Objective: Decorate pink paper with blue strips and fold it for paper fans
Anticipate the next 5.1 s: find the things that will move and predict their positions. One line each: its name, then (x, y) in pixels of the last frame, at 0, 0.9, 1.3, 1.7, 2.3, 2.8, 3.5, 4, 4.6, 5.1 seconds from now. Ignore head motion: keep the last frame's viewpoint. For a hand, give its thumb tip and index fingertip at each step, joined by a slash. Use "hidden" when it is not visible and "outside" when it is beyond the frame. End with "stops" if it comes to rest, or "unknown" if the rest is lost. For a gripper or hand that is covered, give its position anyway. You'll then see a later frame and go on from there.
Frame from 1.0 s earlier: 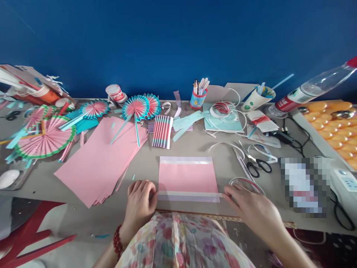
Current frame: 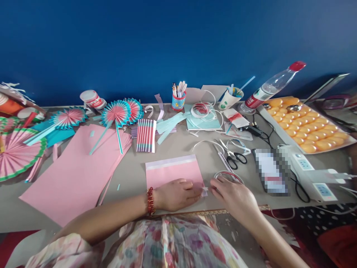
pink paper sheet with lilac borders: (173, 174) (173, 174) (173, 174) (173, 174) (173, 174) (173, 174) (173, 174) (171, 182) (172, 182) (174, 183)
roll of double-sided tape: (228, 179) (227, 184) (243, 186) (232, 179) (215, 181) (204, 182) (206, 128) (204, 129) stops
white tape backing strip: (204, 189) hidden hidden hidden (176, 203) (176, 203) (176, 203) (171, 201) stops
left hand: (193, 202)/(201, 199) (197, 207)/(204, 197) (196, 205)/(205, 198) (198, 208)/(206, 194) (211, 181)/(208, 184) (183, 170)/(184, 175) (149, 160)/(153, 159) (160, 193)/(163, 170) (152, 187)/(154, 168) (163, 196)/(166, 174)
right hand: (215, 186)/(216, 190) (215, 193)/(214, 199) (243, 196)/(240, 192) (233, 190)/(226, 186) (221, 189)/(215, 190) (207, 181)/(214, 159) (202, 137)/(197, 132) (186, 178)/(182, 161) (179, 180)/(176, 161) (181, 195)/(179, 175)

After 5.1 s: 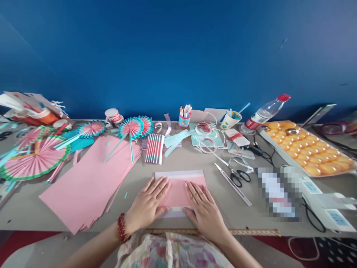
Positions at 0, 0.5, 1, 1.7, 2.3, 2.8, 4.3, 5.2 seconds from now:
pink paper sheet with lilac borders: (180, 193) (177, 194) (183, 206) (178, 191) (179, 187) (178, 188) (179, 184) (176, 182)
white tape backing strip: (180, 176) (166, 175) (168, 179) (196, 175) (192, 169) (194, 171) (257, 173) (210, 181)
white tape backing strip: (177, 209) (177, 208) (181, 221) (176, 203) (176, 201) (177, 202) (179, 200) (173, 197)
left hand: (168, 207)/(172, 184) (157, 184)/(157, 171) (160, 180)/(162, 180) (162, 170)/(163, 176) (161, 176)/(165, 177) (160, 175)/(164, 178) (157, 174)/(159, 165) (146, 191)/(149, 183)
right hand: (186, 207)/(184, 186) (172, 179)/(168, 167) (173, 175)/(167, 170) (166, 172)/(164, 172) (167, 172)/(164, 173) (168, 173)/(164, 173) (281, 165)/(286, 167) (187, 185)/(183, 187)

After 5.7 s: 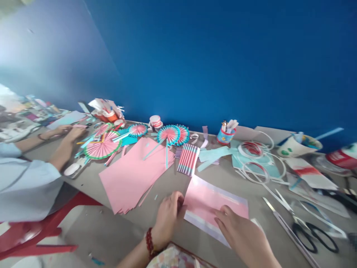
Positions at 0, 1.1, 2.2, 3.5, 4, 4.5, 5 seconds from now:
white tape backing strip: (255, 223) (225, 209) (213, 201) (217, 202) (215, 203) (217, 205) (218, 206)
white tape backing strip: (206, 223) (239, 236) (240, 236) (242, 238) stops
left hand: (181, 205)/(183, 199) (184, 211)/(184, 196) (185, 213)/(186, 198) (183, 213)/(186, 199) (183, 211)/(184, 198) (185, 210)/(185, 196) (185, 208)/(186, 197)
right hand: (222, 216)/(218, 217) (194, 211)/(192, 214) (195, 213)/(194, 217) (192, 210)/(190, 213) (190, 211)/(190, 213) (191, 213)/(191, 216) (192, 213)/(190, 217)

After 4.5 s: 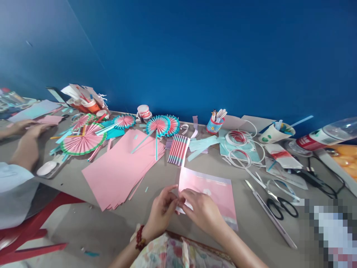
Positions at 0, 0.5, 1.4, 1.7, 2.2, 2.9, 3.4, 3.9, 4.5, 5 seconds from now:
pink paper sheet with lilac borders: (207, 194) (206, 194) (207, 190) (204, 187) (209, 176) (209, 186) (205, 192) (208, 192) (210, 194) (210, 199)
white tape backing strip: (206, 191) (207, 192) hidden hidden (272, 176) (221, 198) (219, 188) (214, 187) (209, 173) hidden
white tape backing strip: (230, 220) (230, 220) (205, 204) (197, 192) (201, 159) (196, 176) (193, 176) (196, 175) (216, 172) (217, 178)
left hand: (177, 199)/(177, 186) (177, 198)/(177, 186) (179, 201)/(194, 193) (190, 182)/(197, 166) (186, 175)/(176, 182) (186, 188)/(184, 189) (178, 190)/(179, 179) (181, 195)/(180, 175) (181, 191)/(181, 186) (182, 190)/(180, 196)
right hand: (182, 201)/(182, 204) (184, 201)/(181, 205) (218, 187)/(214, 165) (219, 179)/(211, 179) (265, 154)/(263, 156) (186, 202)/(185, 205) (194, 194)/(193, 199) (187, 197)/(187, 199) (193, 182)/(188, 181) (189, 185)/(187, 188)

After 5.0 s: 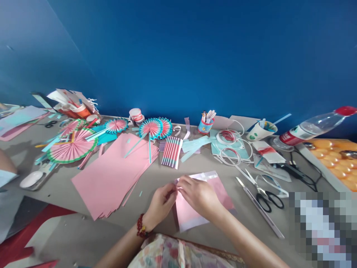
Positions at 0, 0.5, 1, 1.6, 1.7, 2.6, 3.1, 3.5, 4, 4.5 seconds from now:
pink paper sheet with lilac borders: (203, 199) (203, 199) (203, 199) (202, 201) (202, 201) (204, 205) (197, 202) (193, 204) stops
white tape backing strip: hidden hidden hidden hidden hidden hidden (283, 175) (270, 188) (197, 182) (134, 201)
white tape backing strip: (209, 177) (206, 176) (206, 175) (205, 176) (205, 176) (196, 182) (312, 171) (297, 176) (199, 180) (131, 193)
left hand: (176, 192)/(175, 198) (175, 192)/(175, 199) (175, 193)/(174, 200) (174, 195)/(174, 201) (175, 195)/(175, 200) (174, 193)/(171, 199) (169, 187)/(163, 196) (166, 182)/(166, 173) (194, 184)/(195, 183) (127, 193)/(134, 187)
right hand: (183, 186)/(181, 189) (183, 188)/(183, 191) (183, 187)/(182, 191) (183, 189)/(182, 191) (182, 189)/(182, 192) (203, 173)/(202, 177) (345, 174)/(347, 182) (321, 178)/(315, 178) (210, 177)/(208, 182) (223, 173)/(223, 178)

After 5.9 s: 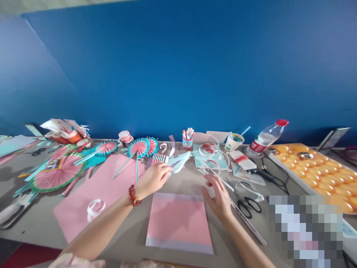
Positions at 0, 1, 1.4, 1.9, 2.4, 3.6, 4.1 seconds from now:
light blue paper strip: (177, 164) (174, 207) (173, 207) (173, 203) (172, 201) stops
left hand: (168, 172)/(173, 174) (154, 203)/(156, 198) (151, 205)/(151, 204) (151, 201)/(152, 201) (151, 202)/(152, 201) (149, 202)/(153, 195) (150, 201)/(153, 195)
right hand: (202, 190)/(202, 180) (192, 209)/(193, 214) (192, 209)/(190, 207) (191, 205)/(190, 206) (191, 203)/(191, 205) stops

